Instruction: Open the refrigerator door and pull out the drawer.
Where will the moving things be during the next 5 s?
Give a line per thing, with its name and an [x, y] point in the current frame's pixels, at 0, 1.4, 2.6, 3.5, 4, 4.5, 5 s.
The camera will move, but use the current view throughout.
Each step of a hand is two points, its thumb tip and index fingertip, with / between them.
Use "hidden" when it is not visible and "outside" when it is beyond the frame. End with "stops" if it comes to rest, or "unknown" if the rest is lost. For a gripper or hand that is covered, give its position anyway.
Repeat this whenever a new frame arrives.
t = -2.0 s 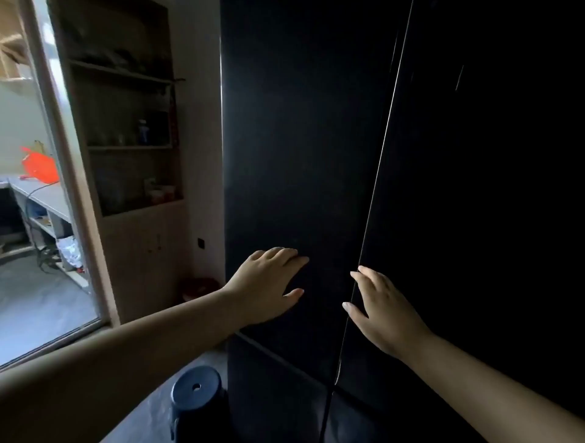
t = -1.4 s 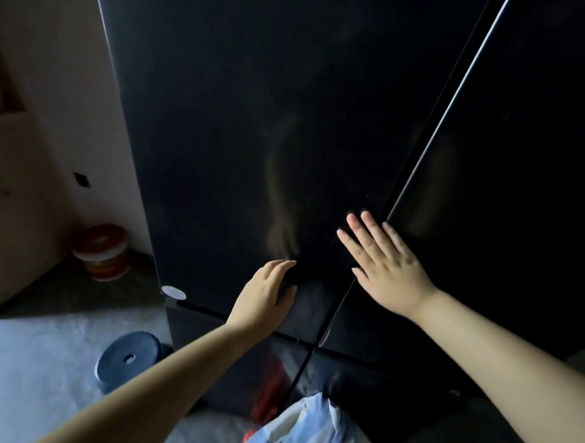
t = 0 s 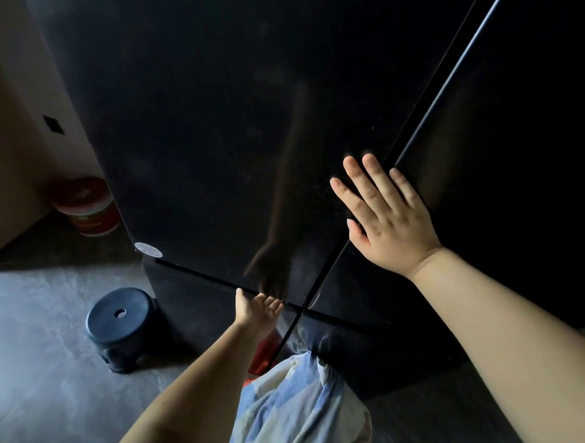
black refrigerator door: [251, 137] [116, 260] hidden outside outside outside [29, 136]
left hand: [245, 285]/[268, 295] [184, 361]/[176, 332] outside outside outside outside [128, 254]/[145, 223]
right hand: [353, 209]/[340, 171] [260, 366]/[293, 303] outside outside outside [64, 300]/[74, 257] [155, 240]/[170, 210]

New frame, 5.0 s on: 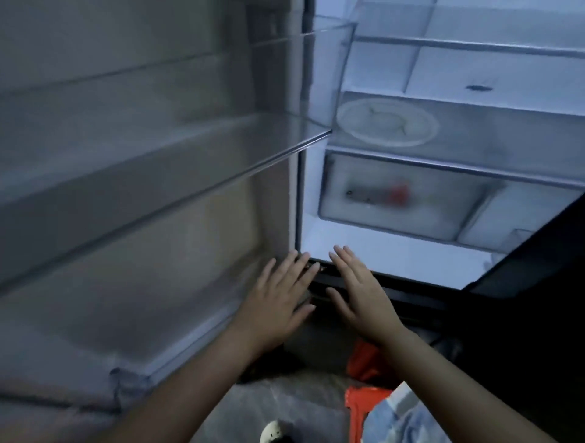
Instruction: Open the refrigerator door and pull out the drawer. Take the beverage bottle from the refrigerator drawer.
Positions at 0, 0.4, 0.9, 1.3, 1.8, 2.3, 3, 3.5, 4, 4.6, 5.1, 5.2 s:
clear plastic refrigerator drawer: [402, 196] [402, 196] [402, 196] [402, 196] [402, 196] [394, 206] [401, 221] [407, 235] [414, 227] [407, 229] [413, 226] [413, 226]
left hand: [310, 304]/[309, 269] [353, 260]/[334, 231] [406, 185]/[404, 149] [394, 193]/[397, 160] [349, 181]/[360, 191] [340, 183]/[365, 189] [339, 214]/[368, 224] [338, 230]/[368, 237] [389, 206]/[397, 197] [428, 213]/[410, 213] [410, 244]/[423, 213] [405, 246]/[423, 214]
right hand: [327, 286]/[329, 252] [408, 200]/[427, 169] [413, 195]/[426, 159] [413, 191]/[426, 157] [451, 192]/[440, 192] [467, 202]/[443, 201] [497, 246]/[456, 247] [525, 262]/[461, 257] [479, 241]/[472, 225] [461, 237]/[448, 234] stops

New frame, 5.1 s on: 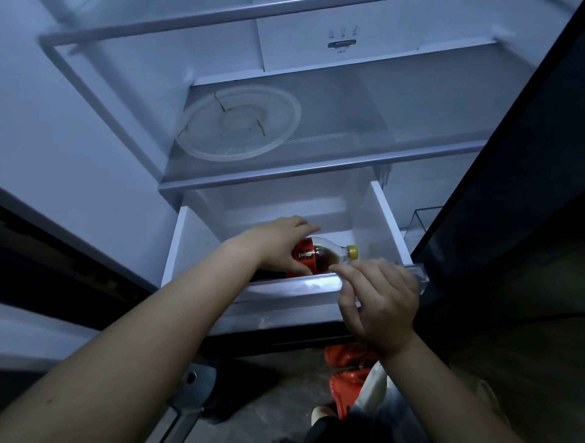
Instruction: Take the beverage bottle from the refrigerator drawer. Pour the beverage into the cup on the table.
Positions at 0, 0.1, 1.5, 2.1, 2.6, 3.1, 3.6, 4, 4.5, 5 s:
clear plastic refrigerator drawer: [291, 269] [292, 268] [293, 271] [311, 270] [301, 322] [301, 322] hidden hidden hidden hidden
cola bottle with red label: [297, 257] [297, 257] [277, 213] [189, 212] outside hidden hidden hidden hidden hidden
yellow bottle cap: [352, 252] [352, 252] [320, 143] [66, 49] hidden hidden hidden hidden hidden hidden
left hand: [311, 269]/[321, 221] [309, 271]/[323, 221] [293, 234]/[279, 156] [237, 236]/[126, 137] outside unknown
right hand: [347, 271]/[335, 261] [347, 270]/[335, 263] [346, 272]/[333, 266] [348, 275]/[333, 267] [313, 317]/[307, 282] unknown

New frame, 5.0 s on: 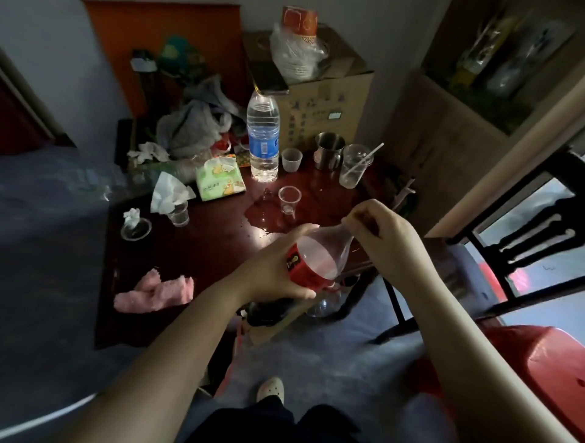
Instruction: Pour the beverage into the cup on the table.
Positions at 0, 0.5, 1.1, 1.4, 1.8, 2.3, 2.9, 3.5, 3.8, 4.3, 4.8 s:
cola bottle with red label: [306, 267] [302, 221] [317, 188] [302, 184] [300, 178] [285, 179] [287, 175] [280, 177] [280, 178] stops
yellow bottle cap: [354, 220] [336, 172] [337, 145] [330, 140] [321, 140] [307, 139] [306, 129] [300, 137] [302, 140] [304, 139] [312, 140]
left hand: [315, 295]/[318, 225] [309, 245]/[308, 188] [332, 205]/[312, 158] [314, 202]/[299, 158] [309, 195]/[297, 147] [293, 200]/[283, 148] [300, 195]/[282, 144] [291, 198]/[277, 146] [291, 198]/[277, 144] [291, 199]/[278, 149] [286, 201]/[276, 154]
right hand: [343, 219]/[349, 221] [329, 178]/[330, 178] [327, 139]/[334, 145] [323, 140]/[323, 140] [317, 138]/[329, 143] [304, 143]/[304, 136] [304, 133]/[303, 128] [302, 139]/[293, 127] [299, 132]/[302, 133] [301, 139]/[302, 134] [311, 148]/[302, 135]

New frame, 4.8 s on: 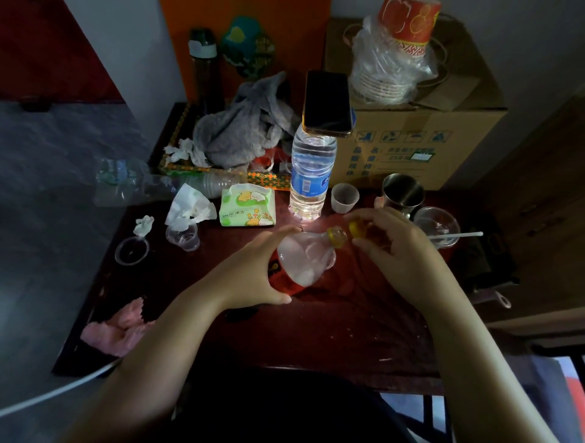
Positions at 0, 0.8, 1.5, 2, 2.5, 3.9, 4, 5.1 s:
cola bottle with red label: [291, 268] [268, 261] [268, 257] [266, 257] [265, 258] [267, 260] [266, 259] [266, 268]
yellow bottle cap: [356, 228] [382, 244] [384, 249] [383, 249] [383, 253] [383, 259] stops
left hand: [293, 298]/[301, 225] [272, 286]/[286, 223] [270, 281]/[287, 221] [268, 282]/[285, 223] [268, 282]/[285, 223] [269, 285]/[284, 224] [270, 285]/[285, 224] [268, 294]/[283, 233]
right hand: [351, 240]/[343, 216] [376, 253]/[376, 231] [380, 256]/[380, 236] [378, 256]/[379, 236] [378, 259]/[379, 240] [377, 265]/[379, 247] stops

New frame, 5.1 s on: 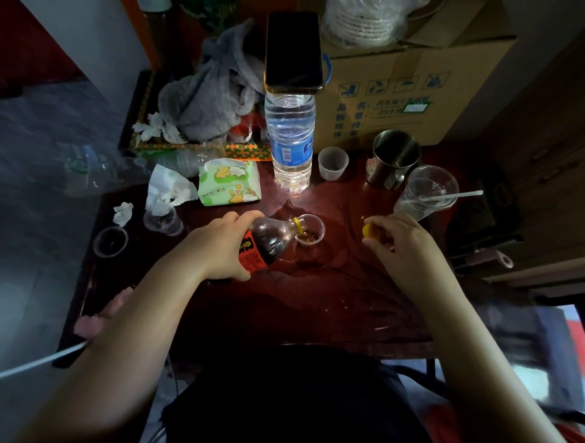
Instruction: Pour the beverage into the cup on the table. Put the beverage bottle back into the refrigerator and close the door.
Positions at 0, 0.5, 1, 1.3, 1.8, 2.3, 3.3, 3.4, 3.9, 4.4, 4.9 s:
cola bottle with red label: [247, 250] [250, 251] [286, 307] [250, 393] outside hidden hidden hidden hidden hidden hidden
yellow bottle cap: [369, 231] [341, 213] [332, 249] [274, 338] outside hidden hidden hidden hidden hidden hidden
left hand: [251, 277]/[262, 211] [264, 280]/[256, 204] [310, 337]/[271, 260] [290, 410]/[215, 345] outside unknown
right hand: [363, 238]/[364, 217] [336, 226]/[333, 200] [333, 264]/[320, 240] [284, 347]/[250, 341] unknown

